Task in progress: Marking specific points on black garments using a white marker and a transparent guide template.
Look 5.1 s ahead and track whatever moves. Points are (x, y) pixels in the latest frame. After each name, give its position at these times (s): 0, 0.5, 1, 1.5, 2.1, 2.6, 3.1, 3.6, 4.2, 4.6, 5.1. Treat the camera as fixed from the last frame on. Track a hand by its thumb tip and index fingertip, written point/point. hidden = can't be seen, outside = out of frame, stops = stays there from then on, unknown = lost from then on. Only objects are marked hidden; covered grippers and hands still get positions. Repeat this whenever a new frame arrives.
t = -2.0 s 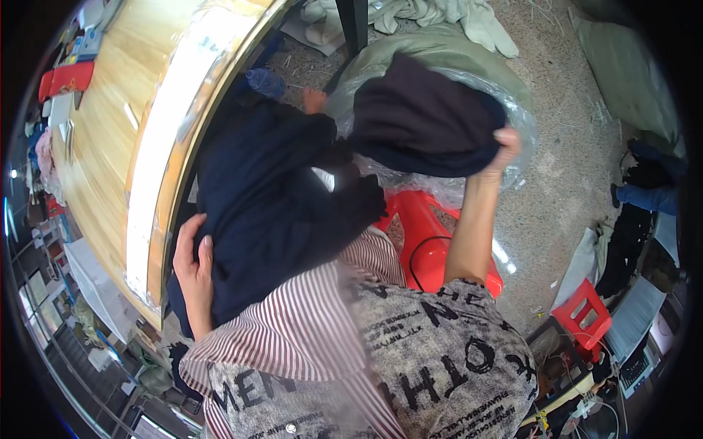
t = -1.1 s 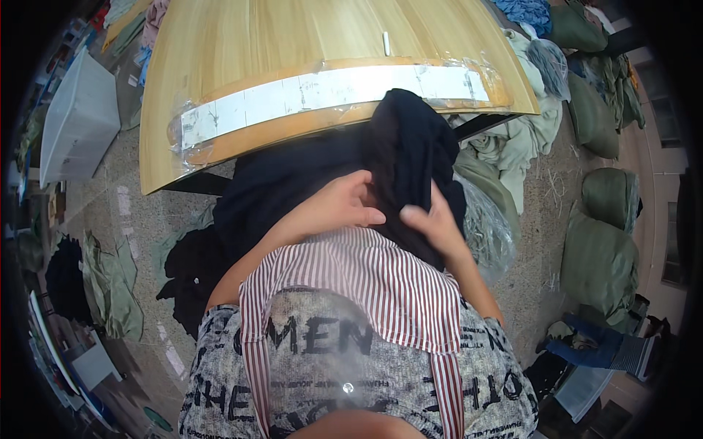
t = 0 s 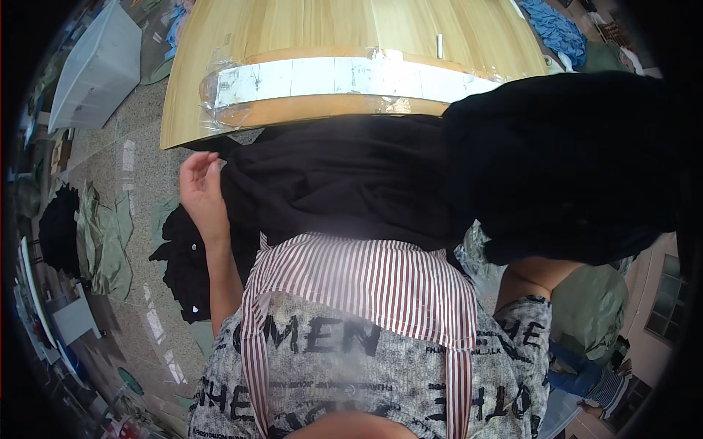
white marker pen: (440, 46) (447, 48) (451, 49) (522, 65) (499, 80) (514, 78) (449, 79) (494, 66) (607, 98) (517, 82) (399, 88)
navy-black long-sleeved garment: (555, 165) (365, 163) (329, 141) (408, 108) (401, 117) (394, 93) (403, 107) (422, 96) (474, 99) (361, 22) (317, 155)
left hand: (210, 161)/(209, 153) (276, 143)/(287, 131) (222, 95)/(233, 74) outside (356, 123)/(351, 97) (264, 41)/(259, 37) (383, 120)/(375, 103) (409, 117)/(406, 94) (391, 76)/(392, 49) unknown
right hand: (493, 301)/(483, 222) (440, 56)/(427, 38) (445, 47)/(441, 40) (503, 60)/(499, 55) (479, 71)/(476, 69) (490, 69)/(490, 73) (422, 82)/(420, 82) (469, 55)/(466, 53) (589, 109)/(581, 79) unknown

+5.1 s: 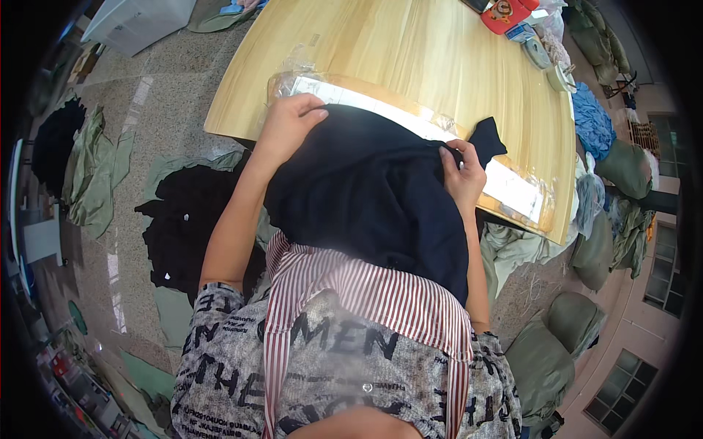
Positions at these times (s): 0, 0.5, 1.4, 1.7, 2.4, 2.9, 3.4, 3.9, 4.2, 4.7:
white marker pen: (461, 165) (449, 159) (431, 121) (440, 143) (419, 131) (386, 115) (458, 118) (440, 192) (473, 206) (486, 206)
navy-black long-sleeved garment: (368, 192) (375, 191) (392, 203) (395, 206) (392, 212) (337, 166) (386, 196) (396, 180) (403, 217) (421, 200)
left hand: (324, 115)/(325, 109) (317, 98)/(317, 89) (390, 172)/(408, 153) (393, 174)/(413, 156) (395, 171)/(418, 151) (393, 175)/(414, 153) (386, 141)/(391, 132) (384, 245)/(394, 233) (401, 161)/(418, 157) (405, 123)/(426, 115)
right hand: (442, 150)/(449, 145) (436, 148)/(442, 142) (427, 126)/(430, 111) (434, 136)/(439, 123) (411, 131)/(414, 128) (379, 118)/(378, 111) (463, 109)/(451, 112) (421, 183)/(419, 200) (455, 207)/(451, 221) (462, 207)/(464, 219)

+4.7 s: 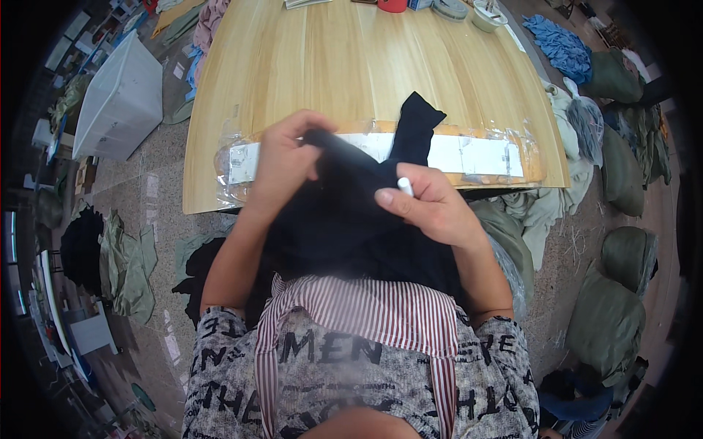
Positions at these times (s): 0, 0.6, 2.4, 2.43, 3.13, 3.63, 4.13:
white marker pen: (405, 187) (444, 152) (372, 158) (373, 158) (356, 152) (351, 141) (313, 147)
navy-black long-sleeved garment: (346, 209) (353, 197) (334, 103) (336, 103) (328, 104) stops
left hand: (315, 147)/(330, 130) (290, 156)/(300, 146) (337, 179)/(334, 159) (344, 183)/(339, 159) (364, 202)/(350, 157) (365, 205)/(347, 162) (371, 197)/(358, 162)
right hand: (372, 199)/(392, 209) (420, 162)/(414, 143) (374, 158)/(360, 154) (374, 159)/(360, 154) (348, 154)/(349, 153) (341, 142)/(347, 145) (307, 151)/(307, 146)

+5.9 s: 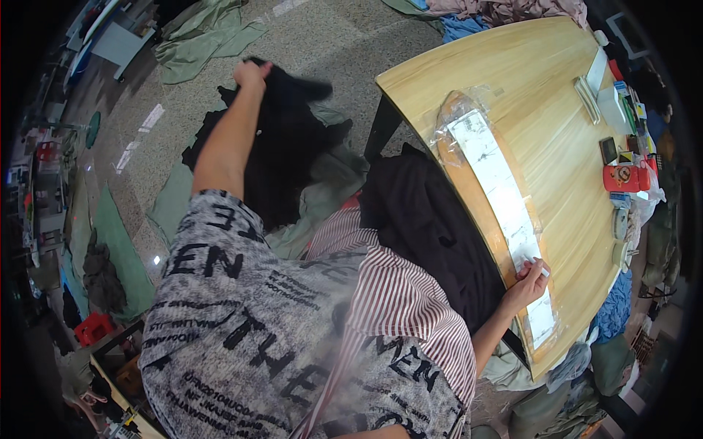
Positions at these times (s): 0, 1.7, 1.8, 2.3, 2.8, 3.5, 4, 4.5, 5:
white marker pen: (543, 271) (576, 334) (542, 331) (502, 247) (533, 263) (542, 278) (550, 353) (526, 300) (512, 250)
brownish-black long-sleeved garment: (428, 230) (512, 273) (484, 265) (487, 239) (506, 242) (503, 275) (512, 305) (465, 241) (446, 219)
left hand: (254, 63)/(253, 62) (610, 197)/(616, 187) (536, 217)/(543, 210) (480, 248)/(492, 234) (484, 262)/(482, 255) (497, 283)/(502, 277) (502, 285)/(512, 276) (469, 143)/(473, 150) (461, 145)/(459, 142)
right hand: (541, 263)/(533, 261) (573, 309)/(575, 301) (544, 316)/(546, 312) (497, 241)/(504, 240) (531, 245)/(522, 258) (543, 265)/(541, 256) (536, 341)/(543, 333) (516, 287)/(512, 278) (508, 239)/(515, 235)

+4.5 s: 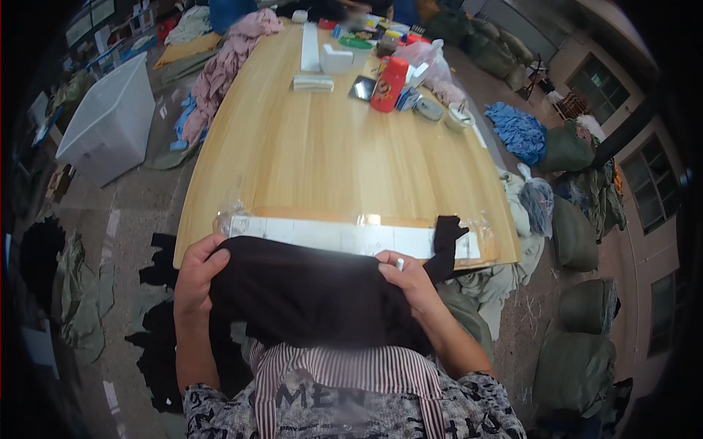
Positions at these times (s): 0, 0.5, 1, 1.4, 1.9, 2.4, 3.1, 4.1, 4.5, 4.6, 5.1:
white marker pen: (400, 264) (367, 243) (355, 237) (356, 241) (348, 218) (338, 223) (307, 221) (332, 264) (374, 256) (378, 262) (397, 251)
brownish-black long-sleeved garment: (313, 291) (307, 282) (321, 285) (336, 293) (342, 293) (341, 295) (296, 281) (336, 296) (337, 296) (342, 298) (336, 282)
left hand: (226, 255)/(236, 252) (259, 234)/(258, 233) (284, 235)/(284, 229) (333, 259)/(335, 247) (335, 259)/(340, 242) (336, 259)/(341, 239) (342, 256)/(343, 237) (304, 230)/(302, 226) (327, 273)/(331, 251) (328, 272)/(339, 249) (296, 237)/(296, 237)
right hand: (378, 270)/(372, 267) (356, 242)/(356, 233) (347, 237)/(348, 230) (348, 241)/(351, 234) (342, 214)/(337, 223) (331, 223)/(335, 222) (303, 226)/(303, 221) (317, 270)/(305, 265) (358, 255)/(361, 268) (364, 259)/(364, 270) (381, 262)/(376, 248)

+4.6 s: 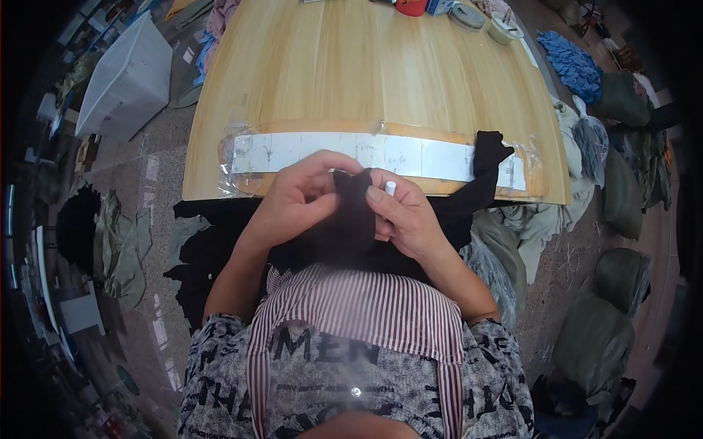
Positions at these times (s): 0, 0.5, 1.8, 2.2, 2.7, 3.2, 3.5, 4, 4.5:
white marker pen: (390, 189) (415, 176) (370, 162) (373, 161) (368, 163) (360, 151) (359, 153) (322, 143) (350, 113)
brownish-black long-sleeved garment: (346, 230) (337, 212) (345, 101) (350, 103) (351, 101) (351, 99) (351, 100) (351, 96) (341, 92)
left hand: (333, 199)/(346, 172) (289, 161)/(289, 161) (262, 156)/(262, 153) (262, 160)/(265, 158) (354, 191)/(349, 159) (362, 206)/(355, 161) (363, 206)/(356, 163) (367, 211)/(358, 166) (361, 182)/(356, 154)
right hand: (371, 185)/(373, 198) (394, 189)/(389, 172) (375, 165)/(364, 156) (379, 162)/(368, 155) (369, 165)/(365, 156) (351, 150)/(352, 151) (350, 155)/(353, 152) (318, 145)/(320, 142) (347, 111)/(347, 125)

